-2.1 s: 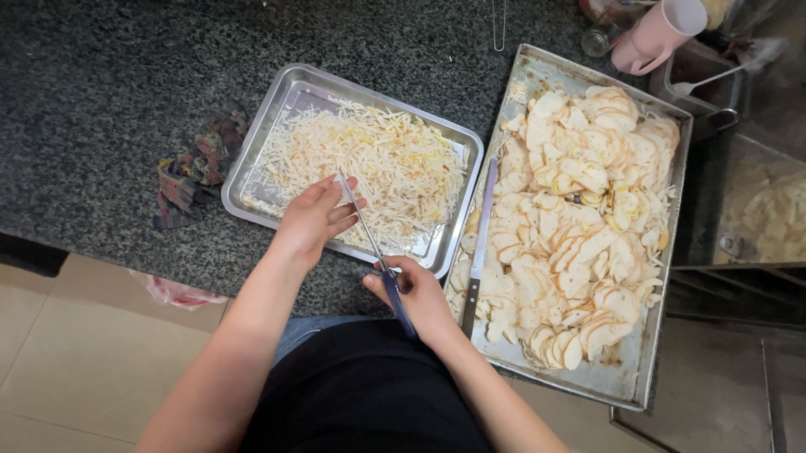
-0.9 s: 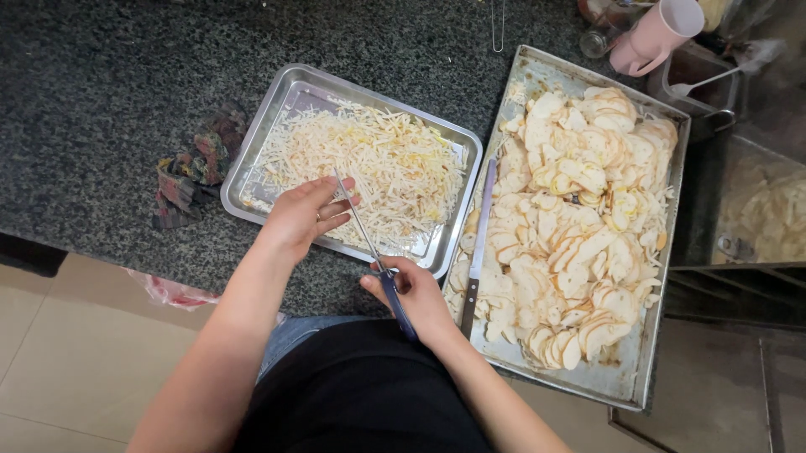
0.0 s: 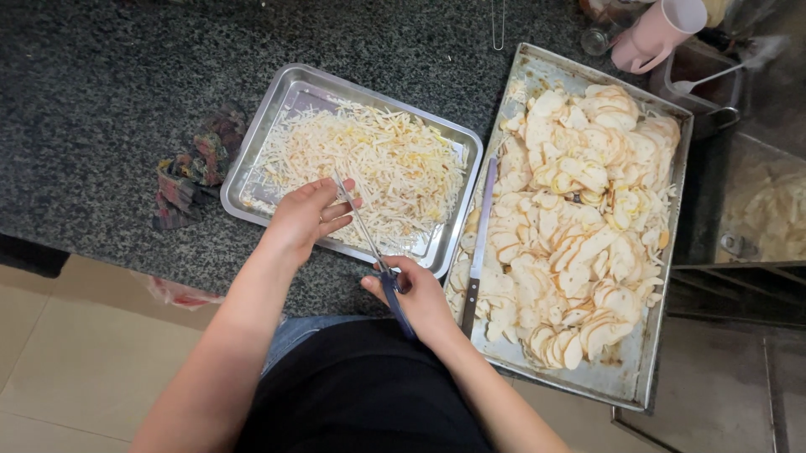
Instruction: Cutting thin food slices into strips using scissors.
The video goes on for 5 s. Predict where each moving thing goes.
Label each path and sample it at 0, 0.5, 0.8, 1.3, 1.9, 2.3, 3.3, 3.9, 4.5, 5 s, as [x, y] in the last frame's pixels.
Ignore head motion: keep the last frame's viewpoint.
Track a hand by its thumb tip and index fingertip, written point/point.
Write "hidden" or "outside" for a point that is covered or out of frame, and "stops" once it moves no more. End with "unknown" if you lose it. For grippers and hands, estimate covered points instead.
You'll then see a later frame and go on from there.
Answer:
blue-handled scissors: [378, 257] [377, 256] [379, 252] [381, 252] [410, 243] [451, 258] [590, 358] [607, 388] [507, 312] [437, 292]
thin pale food slice: hidden hidden hidden hidden hidden hidden hidden hidden [484, 230] [400, 209]
left hand: [332, 183]/[334, 183] [324, 181]/[332, 179] [318, 182]/[330, 179] [316, 179]/[331, 179] [351, 194]/[350, 177] [373, 216]/[370, 198] [519, 252]/[516, 244] [541, 223]/[539, 219] [486, 226]/[483, 209] [402, 204]/[390, 191]
right hand: [367, 282]/[377, 271] [362, 283]/[381, 264] [371, 279]/[388, 257] [373, 280]/[386, 262] [398, 254]/[399, 258] [438, 267]/[436, 270] [579, 361]/[563, 354] [596, 393]/[580, 381] [489, 338]/[493, 320] [426, 316]/[432, 295]

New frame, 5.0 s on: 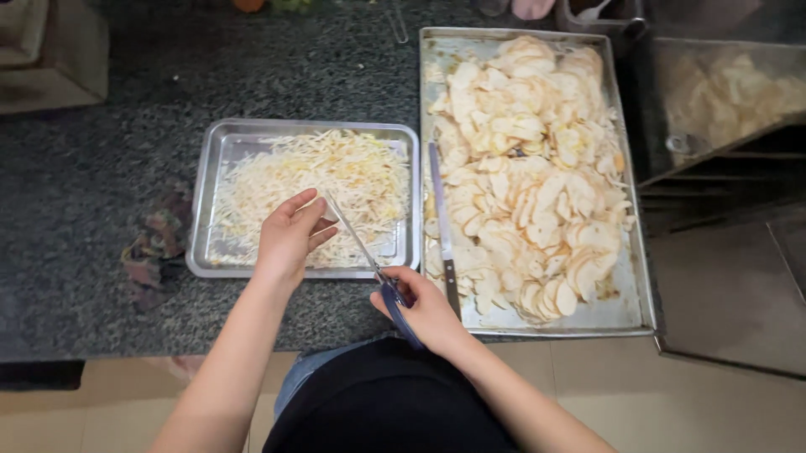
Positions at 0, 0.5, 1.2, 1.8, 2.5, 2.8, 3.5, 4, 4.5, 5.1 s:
blue-handled scissors: [379, 273] [362, 275] [359, 274] stops
thin pale food slice: [325, 209] [308, 214] [311, 215] [307, 216] stops
left hand: [321, 203]/[312, 196] [303, 207]/[294, 200] [298, 208]/[310, 213] [294, 208]/[306, 215] [293, 203]/[308, 211] [294, 204]/[310, 213] [290, 204]/[309, 212] stops
right hand: [372, 299]/[378, 278] [358, 302]/[365, 281] [357, 299]/[362, 280] [350, 298]/[356, 280] [346, 295]/[356, 280] [348, 297]/[358, 282] [346, 297]/[353, 280] [347, 300]/[355, 283] stops

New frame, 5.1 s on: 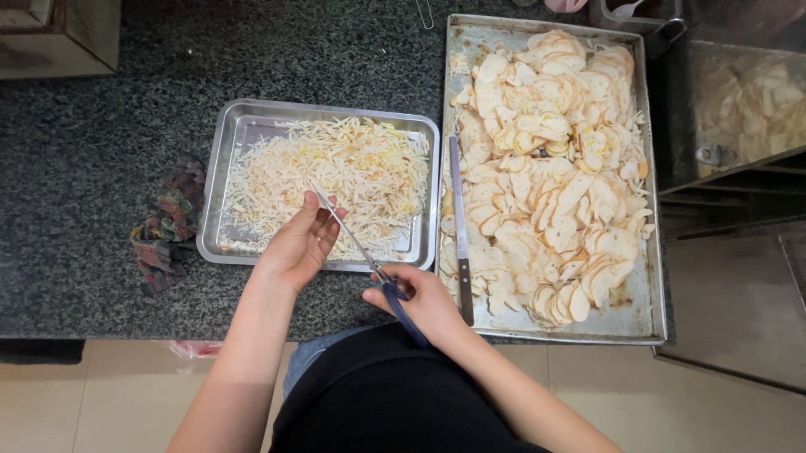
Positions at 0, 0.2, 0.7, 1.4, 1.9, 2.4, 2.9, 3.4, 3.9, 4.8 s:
blue-handled scissors: [375, 267] [373, 268] [371, 269] [373, 270] [371, 271] [371, 270] [389, 257] [364, 275] stops
left hand: [308, 194]/[328, 202] [304, 192]/[326, 200] [301, 198]/[322, 202] [302, 196]/[323, 205] [295, 200]/[318, 203] [299, 199]/[319, 206] [278, 192]/[291, 190] [270, 185]/[270, 180] [275, 182]/[276, 178] [277, 183]/[276, 179]
right hand: [367, 298]/[374, 280] [363, 296]/[369, 278] [363, 296]/[370, 280] [363, 301]/[372, 284] [360, 299]/[371, 279] [362, 304]/[372, 285] [379, 274]/[380, 271] [366, 309]/[369, 293] stops

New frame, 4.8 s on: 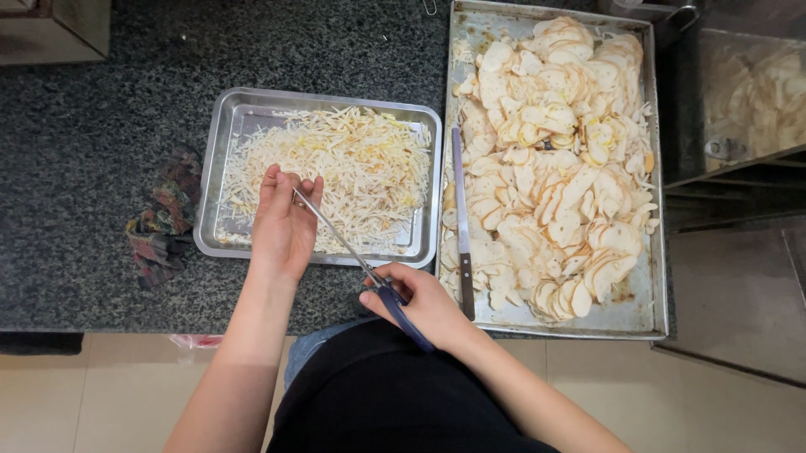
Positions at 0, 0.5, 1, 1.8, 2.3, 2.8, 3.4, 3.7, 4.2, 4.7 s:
blue-handled scissors: [365, 267] [365, 267] [366, 267] [364, 268] [369, 269] [404, 262] [471, 267] [524, 267] [559, 276] [507, 260]
left hand: [277, 172]/[276, 168] [277, 172]/[276, 168] [278, 171]/[278, 169] [280, 176]/[283, 178] [284, 179]/[294, 173] [261, 174]/[269, 195] [375, 178]/[383, 195] [492, 203]/[484, 191] [483, 185]/[480, 175] [475, 178]/[480, 181]
right hand: [366, 301]/[368, 286] [364, 300]/[369, 287] [361, 300]/[371, 284] [359, 303]/[369, 287] [362, 301]/[370, 285] [396, 284]/[399, 277] [463, 282]/[454, 286] [515, 277]/[501, 277] [549, 277]/[534, 286] [491, 281]/[490, 272]

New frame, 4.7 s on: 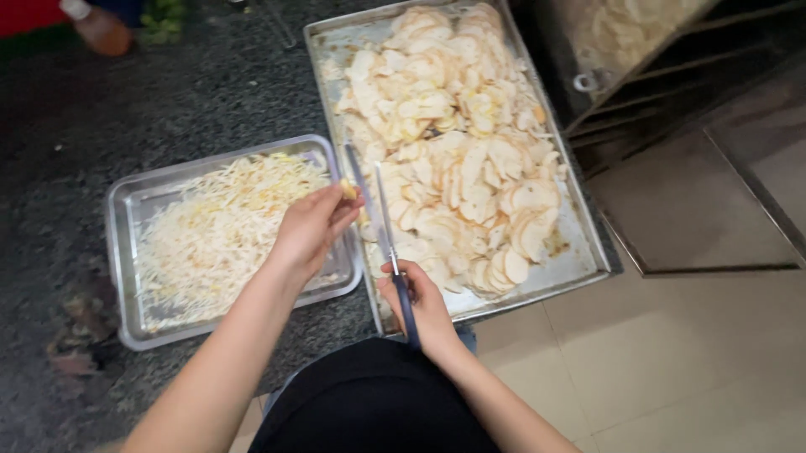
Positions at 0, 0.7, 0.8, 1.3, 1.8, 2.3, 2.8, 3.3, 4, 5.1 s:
blue-handled scissors: [393, 257] [265, 286] [259, 286] [252, 280] [255, 280] [251, 284] stops
small yellowish food slice: [349, 191] [209, 241] [201, 247] [184, 240] [183, 245] stops
left hand: [336, 189]/[349, 189] [190, 242]/[209, 242] [182, 247]/[200, 245] [165, 238]/[185, 240] [165, 245]/[184, 241] stops
right hand: [381, 283]/[384, 273] [264, 314]/[268, 300] [260, 313]/[264, 300] [246, 305]/[255, 293] [245, 305]/[259, 291] [243, 308]/[257, 293] [239, 308]/[257, 289] [237, 313]/[258, 289] [244, 308]/[260, 296] [237, 314]/[259, 289]

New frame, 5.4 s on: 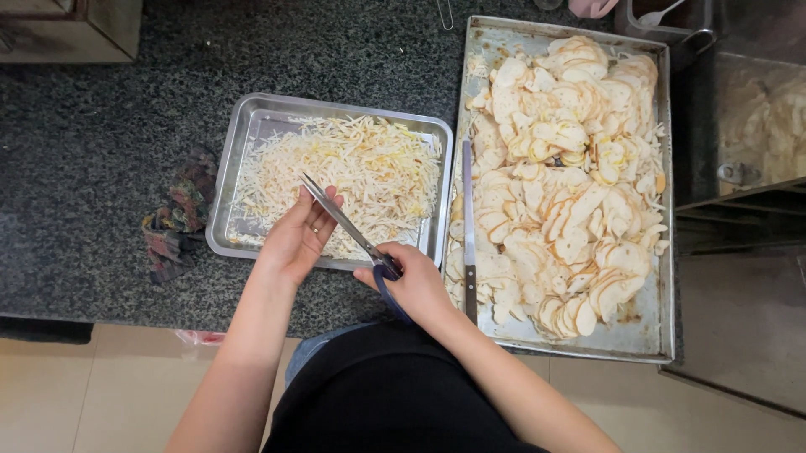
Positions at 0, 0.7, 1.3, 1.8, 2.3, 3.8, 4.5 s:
blue-handled scissors: [370, 250] [386, 253] [487, 257] [582, 287] [617, 317] [482, 263] [539, 293]
large oblong pale food slice: hidden hidden hidden hidden [599, 194] [436, 192] [500, 207]
left hand: [300, 188]/[318, 188] [312, 201]/[295, 179] [457, 229]/[464, 218] [564, 224]/[564, 217] [595, 223]/[593, 196] [428, 209]/[415, 192] [501, 201]/[493, 199]
right hand: [357, 272]/[374, 256] [371, 276]/[386, 261] [470, 274]/[477, 265] [561, 298]/[559, 291] [601, 320]/[592, 315] [465, 278]/[463, 276] [520, 303]/[517, 294]

